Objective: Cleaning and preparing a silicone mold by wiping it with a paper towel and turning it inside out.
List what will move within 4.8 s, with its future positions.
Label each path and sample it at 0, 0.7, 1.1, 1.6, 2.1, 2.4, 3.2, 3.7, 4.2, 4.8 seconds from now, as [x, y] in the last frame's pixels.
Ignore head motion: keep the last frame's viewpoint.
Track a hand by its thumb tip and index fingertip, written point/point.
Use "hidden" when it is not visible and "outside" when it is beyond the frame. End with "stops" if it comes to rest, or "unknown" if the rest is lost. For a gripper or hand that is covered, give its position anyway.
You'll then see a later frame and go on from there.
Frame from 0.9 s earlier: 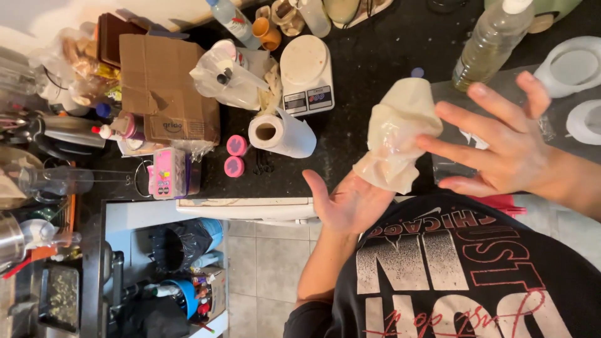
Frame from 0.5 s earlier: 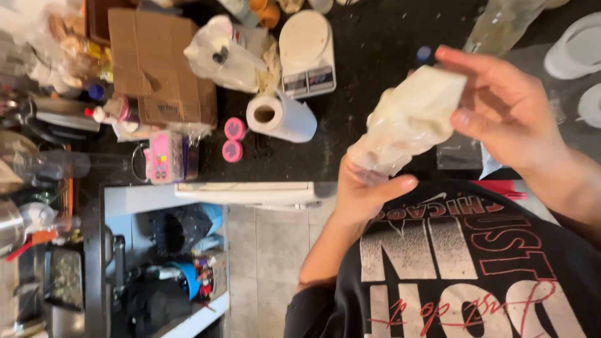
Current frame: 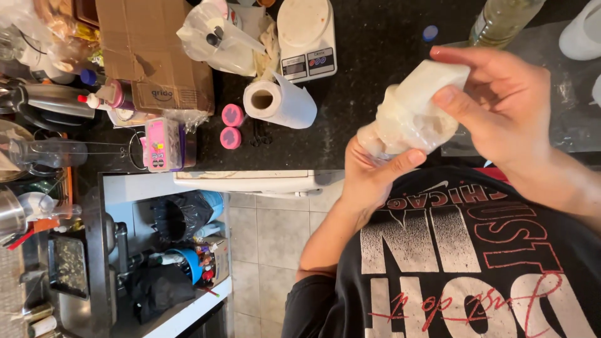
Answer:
translucent cream silicone mold: [415, 111] [407, 106] [397, 109] [393, 113] [399, 109] [401, 106] [393, 122] [392, 117] [387, 117] [393, 106]
left hand: [421, 155]/[411, 125] [409, 138]/[403, 115] [395, 132]/[392, 124] [393, 129]/[391, 121] [394, 128]/[393, 112] [413, 153]/[400, 118] [385, 148]/[394, 128] [379, 153]/[392, 123] [387, 166]/[393, 135] [369, 157]/[380, 118]
right hand: [438, 92]/[439, 53] [424, 87]/[434, 53] [413, 134]/[413, 126] [403, 139]/[403, 134] [416, 141]/[424, 136] [422, 133]/[436, 130] [418, 125]/[414, 115] [413, 129]/[406, 129] [407, 123]/[402, 121] [388, 136]/[408, 116]

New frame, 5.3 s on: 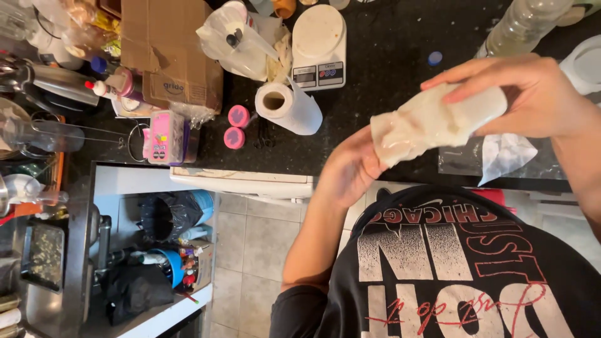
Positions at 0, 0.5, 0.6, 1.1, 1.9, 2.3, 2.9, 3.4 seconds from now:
translucent cream silicone mold: [435, 121] [423, 115] [422, 117] [388, 115] [407, 123] [405, 125] [413, 122] [420, 125]
left hand: [376, 150]/[396, 126] [412, 161]/[401, 130] [396, 156]/[399, 134] [380, 128]/[391, 129] [397, 142]/[411, 135] [390, 143]/[404, 135] [401, 142]/[417, 142] [401, 144]/[418, 134]
right hand: [461, 137]/[449, 104] [442, 134]/[423, 86] [440, 139]/[423, 90] [409, 135]/[416, 102] [422, 122]/[421, 119] [415, 130]/[416, 124] [443, 119]/[432, 121] [436, 132]/[442, 115]

